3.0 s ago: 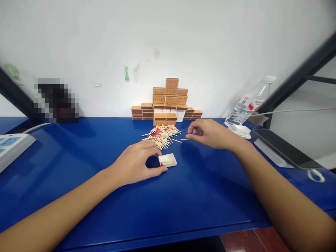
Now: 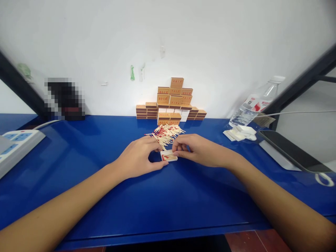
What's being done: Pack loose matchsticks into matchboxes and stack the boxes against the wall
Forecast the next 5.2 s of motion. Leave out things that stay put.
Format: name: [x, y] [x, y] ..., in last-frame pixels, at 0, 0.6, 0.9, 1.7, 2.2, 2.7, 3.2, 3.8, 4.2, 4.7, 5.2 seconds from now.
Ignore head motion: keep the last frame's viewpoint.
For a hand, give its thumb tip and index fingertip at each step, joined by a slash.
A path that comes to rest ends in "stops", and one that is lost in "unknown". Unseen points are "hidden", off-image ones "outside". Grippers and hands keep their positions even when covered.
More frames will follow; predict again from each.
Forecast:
red-tipped matchstick: hidden hidden hidden hidden [174, 144] [166, 155] [168, 153] hidden hidden hidden hidden
right hand: [175, 153]/[176, 156] [174, 154]/[173, 156] [174, 153]/[171, 154] [176, 142]/[179, 146] [177, 144]/[183, 148] [169, 154]/[173, 157] [173, 151]/[177, 155] [168, 156]/[169, 159] [176, 138]/[181, 139] [175, 138]/[178, 140] [171, 141]/[175, 144]

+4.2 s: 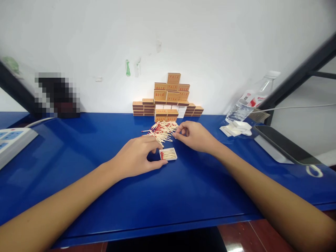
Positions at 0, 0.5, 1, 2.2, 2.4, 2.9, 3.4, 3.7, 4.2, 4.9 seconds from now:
red-tipped matchstick: hidden [168, 138] [167, 140] [165, 150] hidden hidden hidden hidden hidden hidden
red-tipped matchstick: hidden hidden hidden hidden hidden hidden [164, 141] [170, 144] [165, 154] hidden
right hand: [174, 136]/[178, 137] [172, 135]/[175, 138] [169, 138]/[172, 142] [169, 150]/[172, 154] [169, 147]/[171, 150] [174, 139]/[178, 142] [166, 143]/[174, 147] [173, 145]/[176, 147] [170, 151]/[173, 155] [163, 141]/[161, 143]

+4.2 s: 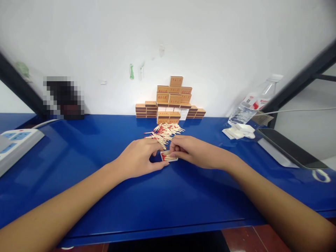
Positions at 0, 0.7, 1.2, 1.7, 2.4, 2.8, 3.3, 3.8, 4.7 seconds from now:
white matchbox tray: [169, 156] [171, 159] [169, 154] [166, 148] [152, 128] [159, 140] [149, 125] [155, 132] [153, 129]
left hand: [167, 162]/[160, 157] [168, 166]/[164, 160] [166, 161]/[161, 155] [164, 154]/[160, 149] [149, 134]/[145, 130] [159, 145]/[156, 138] [149, 130]/[143, 127] [152, 138]/[148, 134] [149, 134]/[146, 130]
right hand: [172, 152]/[176, 156] [165, 141]/[164, 143] [179, 137]/[170, 135] [166, 144]/[167, 144] [155, 153]/[159, 153] [167, 134]/[170, 136] [157, 148]/[158, 146] [167, 132]/[165, 129] [161, 142]/[161, 143]

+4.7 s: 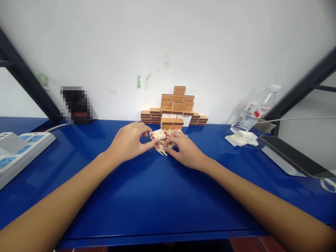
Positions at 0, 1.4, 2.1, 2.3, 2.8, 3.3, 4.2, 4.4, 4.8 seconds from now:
white matchbox tray: [158, 135] [159, 137] [167, 149] [168, 150] [168, 149] [168, 149] [158, 136] stops
left hand: [154, 140]/[151, 136] [157, 142]/[152, 139] [164, 154]/[162, 147] [166, 155]/[164, 147] [165, 155]/[163, 147] [165, 155]/[163, 147] [155, 142]/[152, 138] stops
right hand: [165, 148]/[165, 149] [171, 147]/[174, 150] [176, 141]/[179, 146] [173, 146]/[175, 150] [176, 145]/[176, 147] [177, 146]/[181, 150] [164, 152]/[169, 153] [171, 152]/[173, 154] [171, 153]/[173, 154]

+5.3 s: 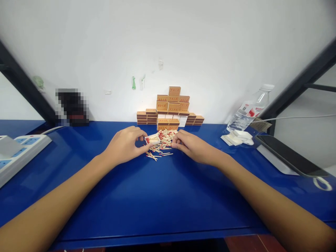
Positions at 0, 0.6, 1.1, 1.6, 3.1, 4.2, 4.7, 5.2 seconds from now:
white matchbox tray: [153, 139] [161, 150] [162, 149] [163, 150] [163, 148] [164, 153] stops
small bunch of matchsticks: [169, 145] [165, 146] [165, 145] [166, 146] [165, 145] [163, 151] hidden hidden
left hand: [151, 145]/[147, 140] [159, 155]/[155, 148] [159, 155]/[156, 149] [161, 156]/[159, 147] [159, 153]/[157, 146] [164, 159]/[162, 148] stops
right hand: [174, 144]/[175, 147] [171, 146]/[174, 148] [172, 146]/[174, 148] [171, 147]/[171, 147] [171, 145]/[172, 149] [168, 153]/[168, 156] [169, 155]/[170, 157] [170, 153]/[171, 155]

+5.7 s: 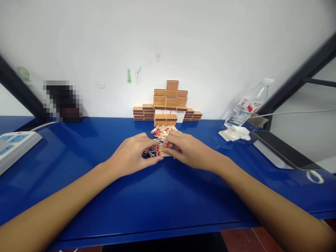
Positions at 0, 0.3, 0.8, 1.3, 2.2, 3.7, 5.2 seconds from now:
white matchbox tray: [163, 151] [164, 151] [165, 151] [165, 151] [164, 150] [163, 148] [161, 145]
left hand: [161, 157]/[161, 146] [161, 157]/[160, 146] [161, 156]/[161, 144] [161, 157]/[161, 145] [161, 156]/[161, 144] [161, 154]/[160, 143] [161, 150]/[158, 143]
right hand: [166, 150]/[168, 152] [167, 150]/[170, 152] [168, 147]/[170, 149] [168, 145]/[169, 148] [168, 146]/[170, 149] [170, 145]/[166, 146] [169, 148]/[157, 146]

